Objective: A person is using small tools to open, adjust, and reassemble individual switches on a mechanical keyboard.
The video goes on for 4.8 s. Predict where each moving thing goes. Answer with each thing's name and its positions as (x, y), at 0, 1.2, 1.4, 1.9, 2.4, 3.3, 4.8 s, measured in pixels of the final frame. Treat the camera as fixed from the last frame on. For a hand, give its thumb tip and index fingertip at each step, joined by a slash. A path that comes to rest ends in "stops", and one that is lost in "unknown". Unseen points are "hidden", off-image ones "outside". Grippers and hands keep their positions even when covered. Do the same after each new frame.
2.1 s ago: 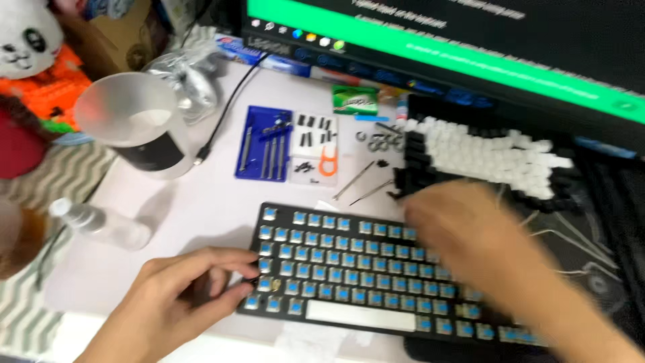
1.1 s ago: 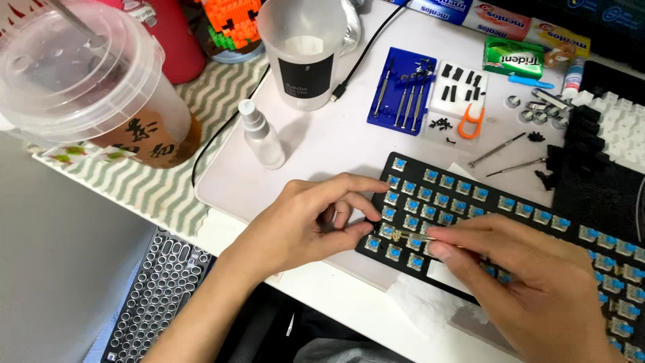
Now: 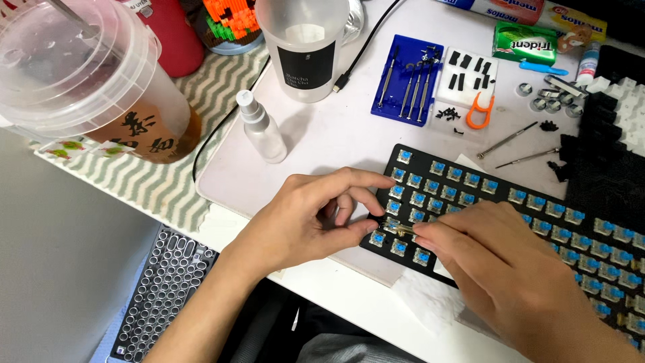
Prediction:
left hand: (373, 227)/(392, 186) (372, 226)/(392, 189) (373, 229)/(392, 190) (374, 229)/(392, 191) (375, 226)/(384, 211) (369, 223)/(390, 219) (374, 229)/(386, 231)
right hand: (435, 250)/(422, 234) (429, 245)/(422, 238) (431, 247)/(422, 235) (440, 243)/(421, 226) (434, 245)/(429, 227) (422, 232)/(407, 221) (419, 232)/(405, 230)

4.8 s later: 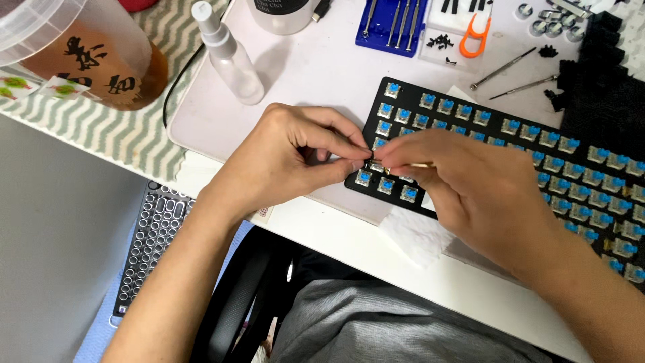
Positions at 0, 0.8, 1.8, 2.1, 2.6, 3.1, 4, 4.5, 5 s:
gold metal tweezers: (407, 164) (413, 168) (411, 175) (420, 170) (415, 144) (416, 127) (421, 131) (442, 145) (427, 140)
left hand: (360, 165)/(372, 165) (358, 165)/(372, 162) (358, 166)/(371, 164) (359, 166)/(372, 161) (359, 165)/(369, 154) (363, 164)/(371, 144) (364, 164)/(377, 137) (370, 160)/(380, 156) (365, 159)/(375, 159)
right hand: (407, 164)/(391, 160) (406, 167)/(395, 162) (404, 178)/(395, 169) (411, 168)/(399, 163) (411, 144)/(397, 143) (409, 130)/(396, 131) (417, 134)/(402, 129) (439, 142)/(422, 146) (423, 139)/(409, 137)

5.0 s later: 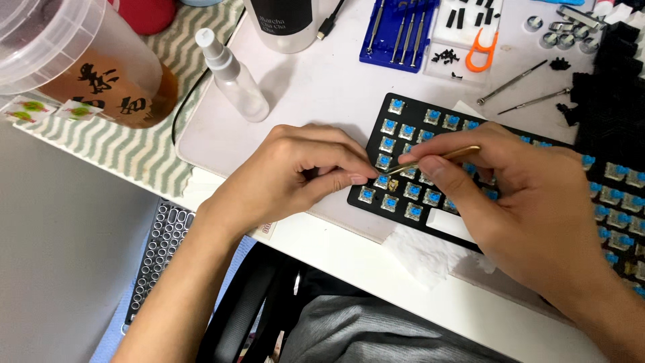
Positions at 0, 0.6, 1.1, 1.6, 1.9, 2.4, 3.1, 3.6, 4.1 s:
gold metal tweezers: (429, 161) (417, 157) (427, 156) (437, 189) (421, 205) (402, 209) (400, 217) stops
right hand: (425, 160)/(411, 158) (409, 162)/(395, 156) (419, 156)/(407, 153) (411, 193)/(413, 185) (401, 203)/(408, 212) (389, 212)/(406, 217) (390, 210)/(402, 211) (386, 213)/(400, 215) (388, 214)/(408, 230)

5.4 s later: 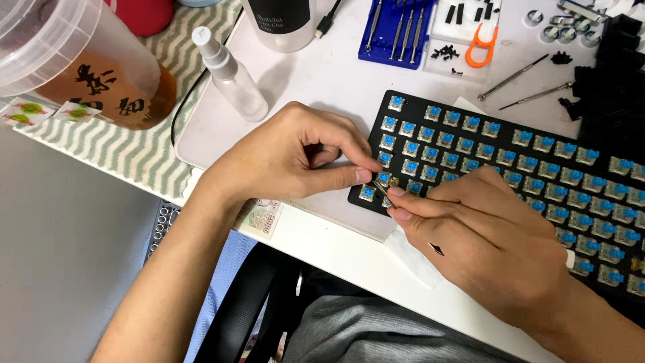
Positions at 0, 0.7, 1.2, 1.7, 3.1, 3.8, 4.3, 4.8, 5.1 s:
gold metal tweezers: (405, 213) (404, 213) (404, 212) (405, 213) (409, 212) (416, 210) (417, 213) (437, 208) (444, 206)
right hand: (392, 205)/(404, 207) (393, 206)/(404, 209) (395, 203)/(403, 207) (397, 205)/(406, 213) (396, 205)/(417, 217) (405, 200)/(421, 214) (405, 203)/(424, 216) (429, 195)/(435, 213) (430, 200)/(434, 213)

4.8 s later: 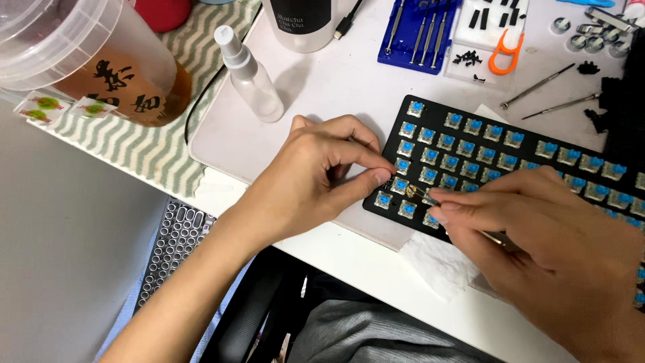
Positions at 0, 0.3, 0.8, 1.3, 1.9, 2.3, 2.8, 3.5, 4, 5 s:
gold metal tweezers: (456, 217) (463, 215) (462, 217) (468, 224) (469, 215) (490, 175) (472, 161) (460, 191) (457, 193) (468, 175)
left hand: (389, 180)/(394, 179) (386, 179)/(393, 178) (388, 181)/(395, 177) (384, 186)/(392, 172) (386, 170)/(379, 173) (386, 166)/(393, 162) (411, 185)/(394, 159) (416, 180)/(407, 151) (415, 178)/(403, 156) (414, 182)/(404, 156)
right hand: (447, 203)/(453, 222) (448, 208)/(452, 222) (449, 218)/(447, 223) (461, 235)/(441, 222) (473, 235)/(438, 200) (456, 163)/(451, 146) (453, 138)/(444, 116) (445, 194)/(426, 168) (449, 193)/(428, 171) (450, 150)/(439, 154)

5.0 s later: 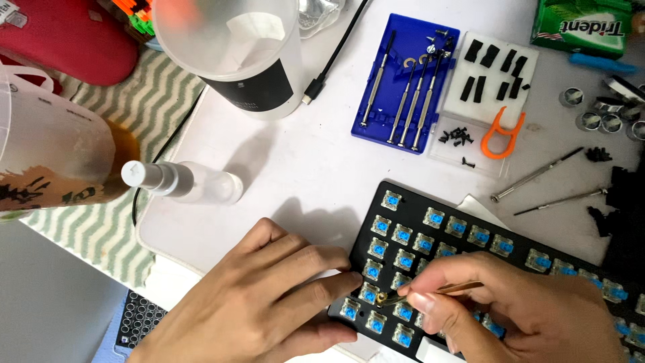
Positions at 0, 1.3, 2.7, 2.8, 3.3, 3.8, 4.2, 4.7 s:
gold metal tweezers: (431, 293) (428, 279) (422, 283) (423, 285) (421, 289) (422, 294) (421, 300) (422, 301)
left hand: (358, 336)/(354, 287) (345, 342)/(347, 292) (340, 314)/(345, 298) (341, 308)/(345, 295) (340, 301)/(345, 294) (332, 315)/(353, 302) (340, 300)/(341, 293) (339, 294)/(342, 286)
right hand: (414, 259)/(403, 257) (414, 285)/(411, 280) (409, 291)/(402, 282) (408, 291)/(403, 287) (409, 298)/(401, 290) (411, 302)/(402, 293) (414, 308)/(402, 298) (418, 308)/(401, 300)

